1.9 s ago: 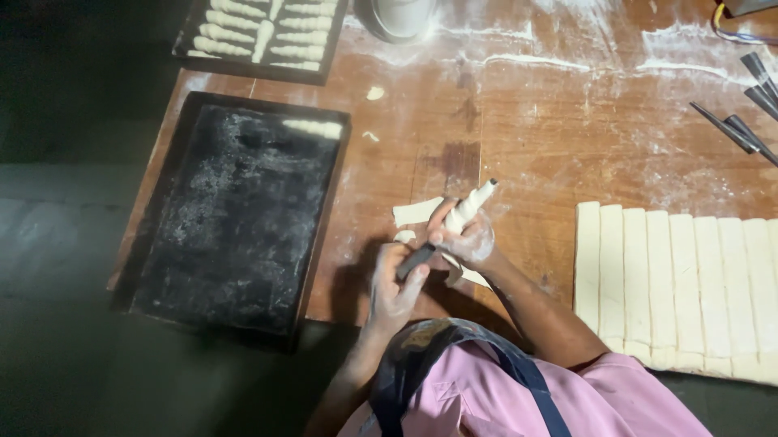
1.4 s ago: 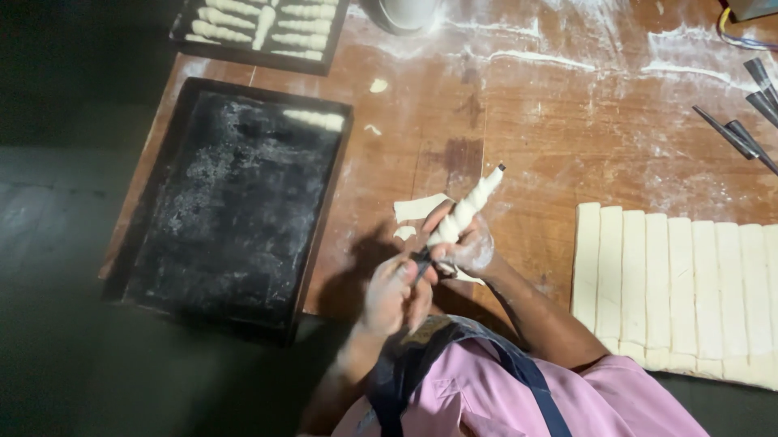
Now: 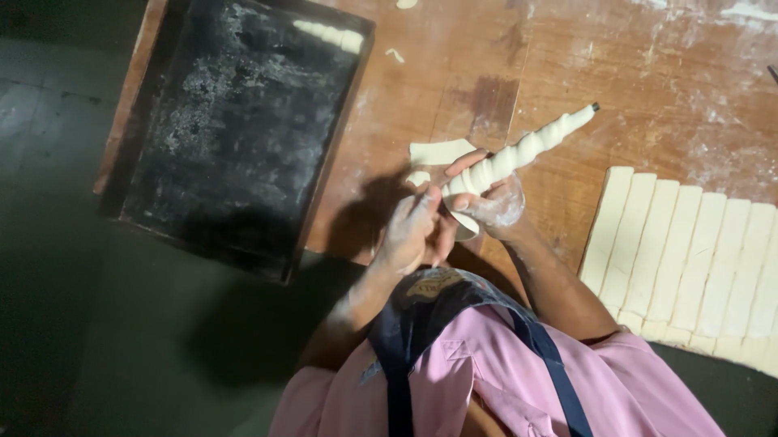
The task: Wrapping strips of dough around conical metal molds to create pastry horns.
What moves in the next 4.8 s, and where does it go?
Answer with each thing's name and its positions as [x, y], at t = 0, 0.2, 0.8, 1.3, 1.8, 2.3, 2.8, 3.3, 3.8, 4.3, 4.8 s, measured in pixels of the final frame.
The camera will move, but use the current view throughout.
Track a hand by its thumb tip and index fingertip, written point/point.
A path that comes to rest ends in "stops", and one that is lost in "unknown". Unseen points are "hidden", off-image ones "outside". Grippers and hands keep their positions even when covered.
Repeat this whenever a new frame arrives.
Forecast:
metal cone mold wrapped in dough: [517, 154] [509, 143] [505, 139] [486, 141] [506, 155] [440, 146] [419, 150] [399, 137] [408, 147] [373, 134] [368, 144]
short dough strip: [466, 225] [475, 217] [468, 213] [470, 205] [452, 215] [456, 221] [454, 215] [504, 209] stops
left hand: [431, 194]/[447, 222] [442, 203]/[438, 192] [442, 184]/[444, 192] [447, 198]/[442, 169] [420, 173]/[433, 180] [434, 196]/[438, 169] [427, 202]/[428, 182] [428, 184]/[429, 169] [434, 191]/[454, 153] [408, 168]/[409, 143] [332, 133]/[300, 107]
right hand: [456, 203]/[456, 174] [465, 194]/[455, 168] [468, 180]/[455, 154] [474, 159]/[446, 159] [446, 199]/[443, 159] [433, 208]/[437, 197] [445, 203]/[456, 199] [437, 186]/[434, 150] [462, 165]/[430, 153] [431, 193]/[450, 167] [430, 169]/[430, 160]

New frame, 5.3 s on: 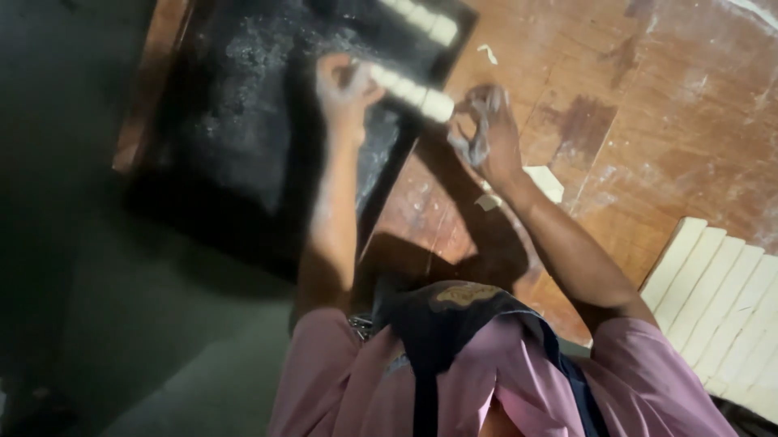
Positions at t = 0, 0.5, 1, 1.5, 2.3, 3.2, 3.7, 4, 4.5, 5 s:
metal cone mold wrapped in dough: [407, 91] [404, 39] [438, 51] stops
metal cone mold wrapped in dough: hidden hidden hidden hidden [733, 157] [490, 189] [509, 221] [519, 225] [566, 247] [589, 258]
short dough strip: [534, 226] [534, 226] [534, 226] [534, 226] [534, 226] [499, 200] [500, 221] [510, 228] [540, 237] [580, 234]
left hand: [369, 70]/[351, 61] [362, 38]/[355, 27] [367, 45]/[353, 19] [505, 161]/[505, 154] [565, 170]/[566, 155] [478, 203]/[476, 193] [526, 224]/[514, 217] [526, 216]/[521, 234] [574, 273]/[561, 259] [555, 282]/[543, 277]
right hand: [451, 126]/[461, 113] [458, 84]/[457, 71] [482, 86]/[483, 70] [727, 219]/[734, 228] [726, 188]/[737, 196] [522, 202]/[526, 199] [521, 217]/[518, 217] [529, 231]/[528, 219] [559, 237]/[564, 226] [600, 256]/[600, 245]

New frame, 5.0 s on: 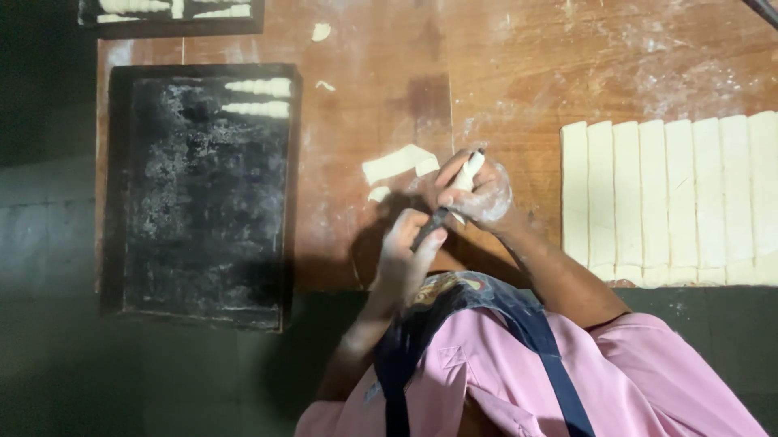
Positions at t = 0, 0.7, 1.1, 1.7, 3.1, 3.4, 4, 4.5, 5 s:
metal cone mold wrapped in dough: [450, 198] [469, 182] [459, 185] [471, 164] [373, 187] [322, 213] [354, 180] [365, 169] [388, 166]
short dough strip: [464, 180] [475, 169] [455, 173] [463, 162] hidden hidden hidden hidden hidden
bent dough strip: [400, 163] [400, 163] [400, 163] [400, 163] [400, 163] [398, 165] [387, 196] [385, 203] [391, 214]
left hand: [439, 232]/[436, 233] [438, 224]/[434, 232] [416, 217]/[432, 250] [419, 207]/[435, 232] [376, 217]/[377, 203] [344, 235]/[329, 226] [370, 211]/[355, 190] [375, 205]/[362, 184] [389, 217]/[377, 174]
right hand: [445, 193]/[445, 183] [449, 189]/[455, 179] [440, 203]/[444, 182] [441, 195]/[444, 172] [373, 231]/[371, 211] [373, 178]/[365, 169] [387, 189]/[388, 184] [383, 206]/[378, 195] [389, 218]/[376, 183]

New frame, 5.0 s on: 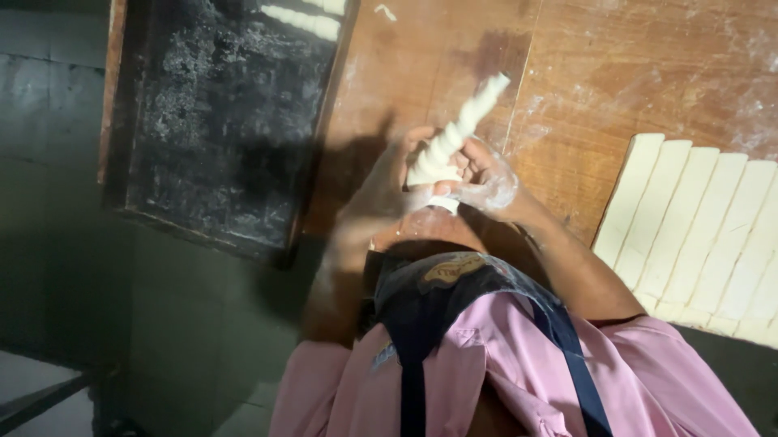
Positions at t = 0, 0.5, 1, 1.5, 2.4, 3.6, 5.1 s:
metal cone mold wrapped in dough: [456, 131] [502, 106] [530, 114] [558, 140] [551, 121] [432, 131] [366, 142]
bent dough strip: [440, 185] [465, 162] [477, 166] [491, 163] [487, 157] [460, 175] [543, 150]
left hand: [443, 189]/[442, 137] [443, 170]/[430, 148] [453, 157]/[457, 163] [460, 157]/[467, 177] [458, 149]/[467, 170] [449, 175]/[449, 142] [397, 140]/[401, 137]
right hand: [438, 189]/[433, 146] [474, 149]/[471, 116] [487, 157]/[472, 123] [496, 168]/[492, 124] [497, 151]/[482, 121] [459, 180]/[465, 164] [411, 185]/[425, 145]

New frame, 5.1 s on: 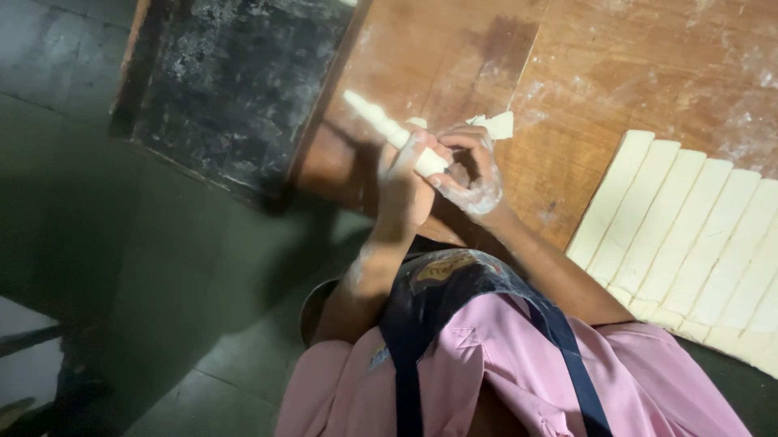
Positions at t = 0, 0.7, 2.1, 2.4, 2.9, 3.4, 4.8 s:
metal cone mold wrapped in dough: [394, 132] [404, 134] [430, 2] stops
dark metal cone mold: hidden hidden hidden hidden outside [767, 89] [507, 189]
long dough strip: [610, 200] [610, 200] [610, 200] [610, 200] [610, 200] [610, 200] [655, 110]
left hand: [419, 135]/[422, 133] [362, 116]/[352, 99] [378, 93]/[372, 79] [531, 158]/[519, 152] [596, 181]/[590, 178] [657, 161]/[660, 123] [534, 203]/[538, 195]
right hand: [427, 182]/[448, 143] [458, 162]/[460, 151] [485, 138]/[486, 124] [600, 215]/[602, 208] outside outside [728, 68]/[733, 69]

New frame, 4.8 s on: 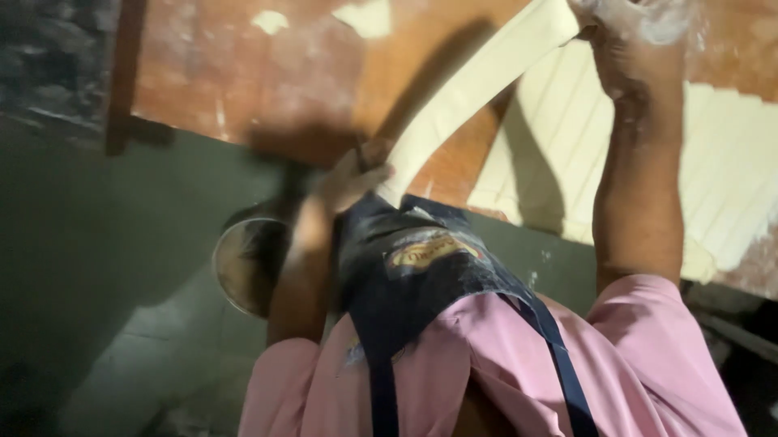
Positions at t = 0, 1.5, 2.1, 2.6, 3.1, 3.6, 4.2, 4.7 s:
dark metal cone mold: [362, 155] [312, 134] [365, 176] [330, 129] [417, 182] [408, 124] [431, 174] [443, 150]
long dough strip: [468, 87] [502, 92] [505, 147] [507, 153] [545, 149] [556, 153] [563, 164] [571, 154]
left hand: [392, 171]/[399, 157] [345, 172]/[349, 150] [359, 192]/[356, 177] [346, 153]/[352, 135] [430, 195]/[432, 177] [410, 150]/[395, 124] [464, 177]/[457, 154] [449, 169]/[423, 147]
right hand: outside [685, 91]/[703, 78] [382, 196]/[374, 163] [451, 176]/[447, 164] [413, 183]/[403, 170] [460, 168]/[446, 156] [456, 157]/[455, 160] [488, 137]/[489, 133]

